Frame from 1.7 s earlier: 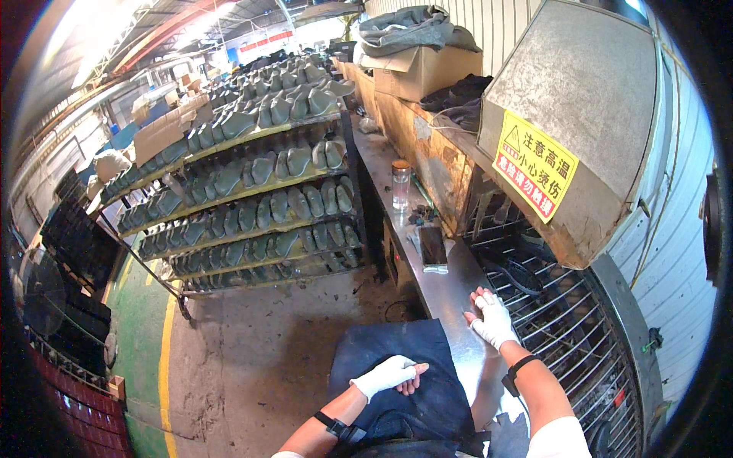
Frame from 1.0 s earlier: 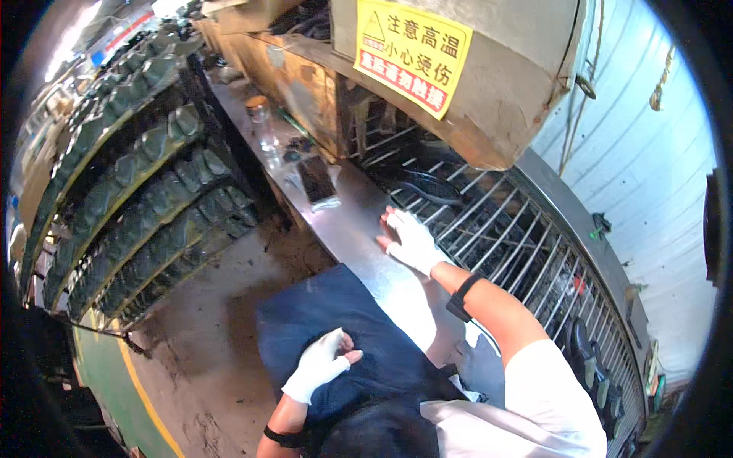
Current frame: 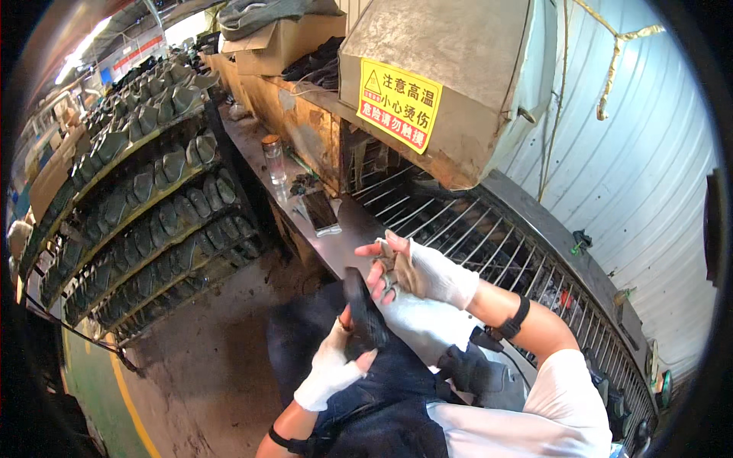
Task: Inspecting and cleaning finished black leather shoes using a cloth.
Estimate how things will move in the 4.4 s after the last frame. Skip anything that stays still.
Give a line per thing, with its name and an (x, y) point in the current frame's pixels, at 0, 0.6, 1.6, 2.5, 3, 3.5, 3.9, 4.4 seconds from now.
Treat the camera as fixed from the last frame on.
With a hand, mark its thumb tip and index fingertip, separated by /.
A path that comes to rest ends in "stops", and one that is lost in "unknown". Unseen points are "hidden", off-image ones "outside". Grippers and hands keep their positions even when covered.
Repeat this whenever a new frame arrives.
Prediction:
black rubber shoe sole: (363, 309) (336, 316) (338, 333) (299, 334) (296, 340) (291, 318) (311, 345) (333, 311)
black leather shoe on green last: (433, 188) (405, 204) (391, 312) (348, 340) (339, 350) (320, 356) (318, 380) (352, 358)
left hand: (375, 354)/(353, 309) (338, 356)/(335, 355) (329, 312)/(321, 292) (266, 296)/(296, 277) (274, 300)/(315, 282) (320, 367)/(286, 303) (278, 389)/(279, 324) (348, 357)/(332, 313)
right hand: (393, 231)/(362, 256) (419, 194)/(412, 204) (422, 338)/(409, 317) (368, 314)/(341, 339) (363, 325)/(343, 349) (341, 341)/(342, 368) (345, 373)/(342, 352) (357, 326)/(351, 263)

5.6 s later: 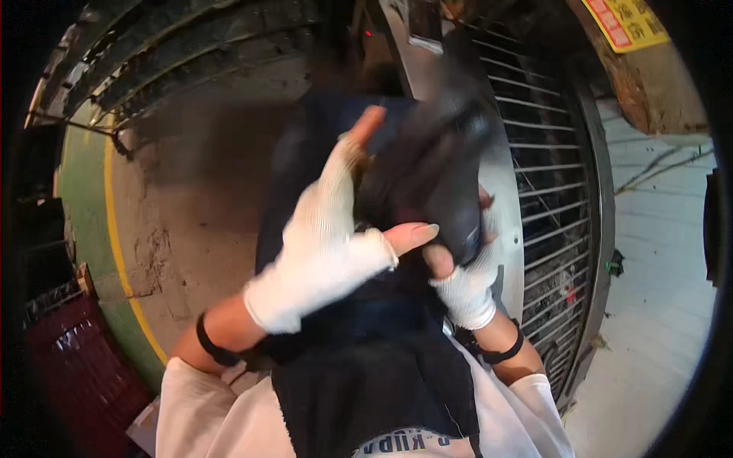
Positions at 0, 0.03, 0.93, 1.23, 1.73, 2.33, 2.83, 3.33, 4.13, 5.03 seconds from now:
black rubber shoe sole: (401, 155) (405, 156) (365, 180) (368, 136) (370, 139) (365, 132) (413, 239) (387, 210) (311, 221) (376, 113)
black leather shoe on green last: (438, 183) (440, 186) (362, 256) (368, 155) (370, 149) (366, 117) (377, 187) (347, 226) (375, 230) (410, 134)
left hand: (417, 247)/(378, 138) (417, 242)/(390, 134) (345, 267)/(361, 226) (364, 167)/(357, 127) (365, 163)/(358, 128) (371, 128)/(358, 111) (396, 256)/(408, 139) (276, 142)/(378, 154) (343, 84)/(374, 86) (362, 173)/(349, 119)
right hand: (424, 240)/(456, 181) (426, 246)/(458, 180) (395, 258)/(391, 217) (382, 165)/(393, 148) (381, 161)/(392, 133) (377, 141)/(383, 115) (455, 189)/(421, 180) (379, 249)/(387, 232) (405, 160)/(352, 164) (449, 140)/(405, 131)

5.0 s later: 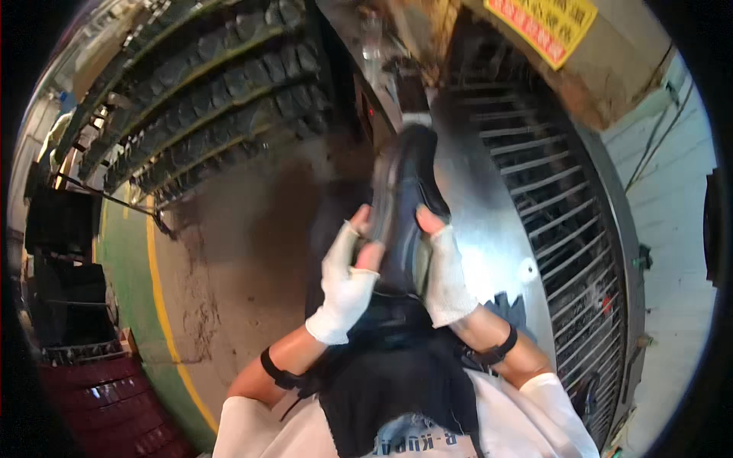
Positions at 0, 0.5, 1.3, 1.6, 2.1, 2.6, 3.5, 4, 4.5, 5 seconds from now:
black rubber shoe sole: (383, 200) (583, 327) hidden hidden hidden hidden hidden hidden hidden hidden
black leather shoe on green last: (410, 212) (594, 321) hidden hidden hidden hidden hidden hidden hidden hidden
left hand: (380, 247)/(365, 207) (417, 274)/(411, 271) (414, 258)/(401, 272) (411, 235)/(401, 253) stops
right hand: (437, 211)/(406, 210) (595, 323)/(597, 321) (447, 185)/(454, 158) (448, 183)/(454, 157) stops

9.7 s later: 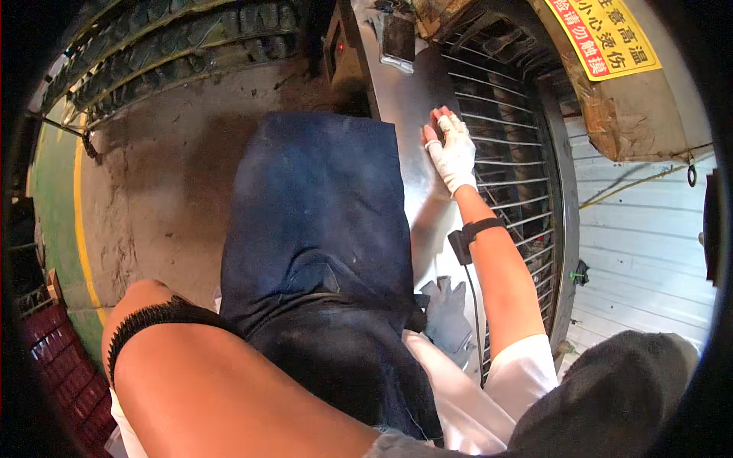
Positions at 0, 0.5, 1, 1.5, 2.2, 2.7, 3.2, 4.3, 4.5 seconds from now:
left hand: (504, 261)/(496, 239) (512, 225)/(498, 205) (408, 179)/(396, 197) (370, 188)/(353, 216) (366, 179)/(351, 207) stops

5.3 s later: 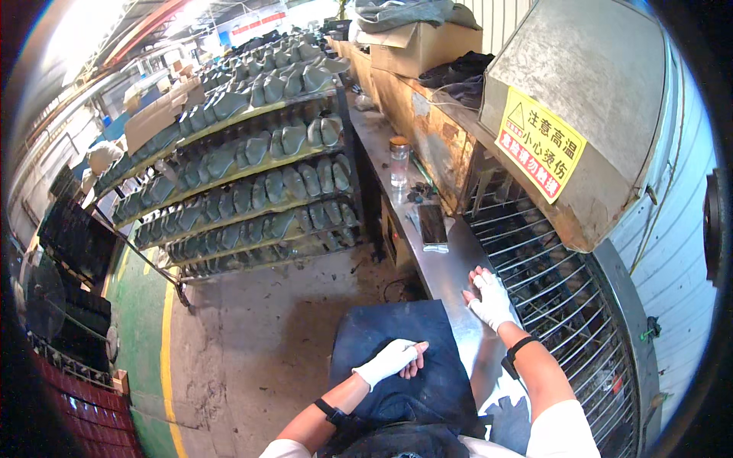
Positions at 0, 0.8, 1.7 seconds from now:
left hand: (426, 343)/(418, 364) (407, 355)/(403, 369) (402, 370)/(394, 367)
right hand: (467, 295)/(473, 275) (470, 300)/(473, 289) (462, 326)/(473, 308)

